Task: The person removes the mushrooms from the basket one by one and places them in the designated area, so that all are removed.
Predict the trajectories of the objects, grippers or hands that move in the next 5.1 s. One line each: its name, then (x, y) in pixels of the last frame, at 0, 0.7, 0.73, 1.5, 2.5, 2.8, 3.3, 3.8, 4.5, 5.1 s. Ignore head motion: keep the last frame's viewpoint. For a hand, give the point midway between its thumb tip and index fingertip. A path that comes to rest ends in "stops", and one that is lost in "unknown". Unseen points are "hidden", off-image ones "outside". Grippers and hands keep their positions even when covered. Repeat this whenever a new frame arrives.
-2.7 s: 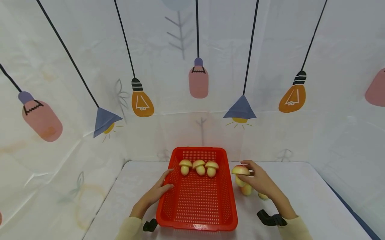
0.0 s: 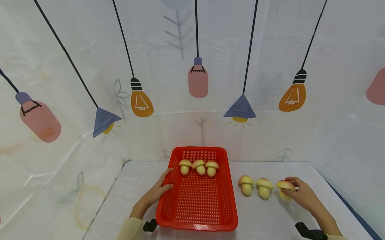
right hand: (287, 186) (284, 188) (284, 188) (281, 186) (282, 186) (280, 180) (269, 171) (251, 164) (224, 159) (208, 161)

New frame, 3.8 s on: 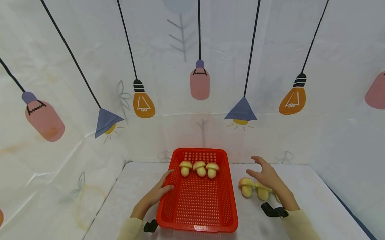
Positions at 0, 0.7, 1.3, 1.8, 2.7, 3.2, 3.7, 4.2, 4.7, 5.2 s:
yellow toy mushroom with reddish cap: (212, 170) (212, 170) (212, 170) (210, 169) (207, 173) (207, 176) (208, 180) (207, 182) (204, 180) (206, 175)
right hand: (251, 166) (225, 161) (209, 162) (207, 164) (206, 168) (205, 170) (204, 177) (205, 181) (202, 178) (205, 173)

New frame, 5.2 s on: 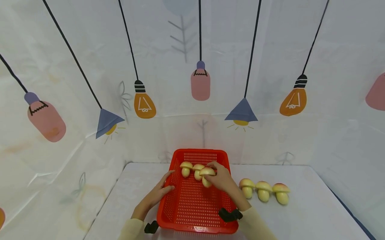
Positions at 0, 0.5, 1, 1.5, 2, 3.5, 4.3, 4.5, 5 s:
yellow toy mushroom with reddish cap: (207, 176) (212, 177) (220, 175) (230, 176) (241, 179) (248, 204) stops
right hand: (206, 174) (211, 174) (220, 173) (231, 173) (242, 176) (249, 202) stops

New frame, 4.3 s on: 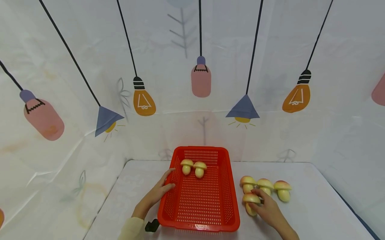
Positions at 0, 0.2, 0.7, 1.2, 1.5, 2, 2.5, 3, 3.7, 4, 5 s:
right hand: (252, 201) (252, 202) (252, 201) (251, 202) (252, 201) (247, 192) (237, 176) (217, 169) (206, 166) (203, 168) (198, 173)

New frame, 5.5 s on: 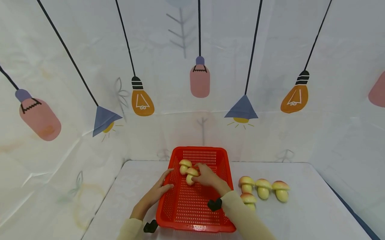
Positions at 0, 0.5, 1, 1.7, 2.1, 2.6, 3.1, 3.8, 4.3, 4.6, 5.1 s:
yellow toy mushroom with reddish cap: (191, 175) (185, 181) (183, 187) (183, 191) (183, 191) (187, 186) (197, 181) (200, 182) (205, 181) (211, 180) (223, 180)
right hand: (193, 175) (185, 182) (181, 187) (180, 191) (180, 191) (184, 185) (194, 180) (199, 180) (204, 179) (210, 178) (223, 179)

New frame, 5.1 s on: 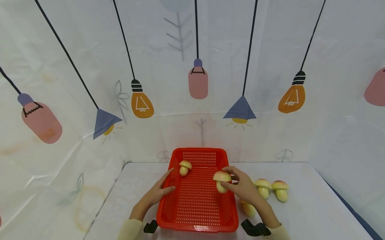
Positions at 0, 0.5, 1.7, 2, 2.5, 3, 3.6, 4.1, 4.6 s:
yellow toy mushroom with reddish cap: (222, 180) (237, 181) (261, 192) (266, 194) (269, 200) (268, 205) stops
right hand: (222, 179) (239, 180) (264, 189) (269, 193) (272, 198) (270, 203) stops

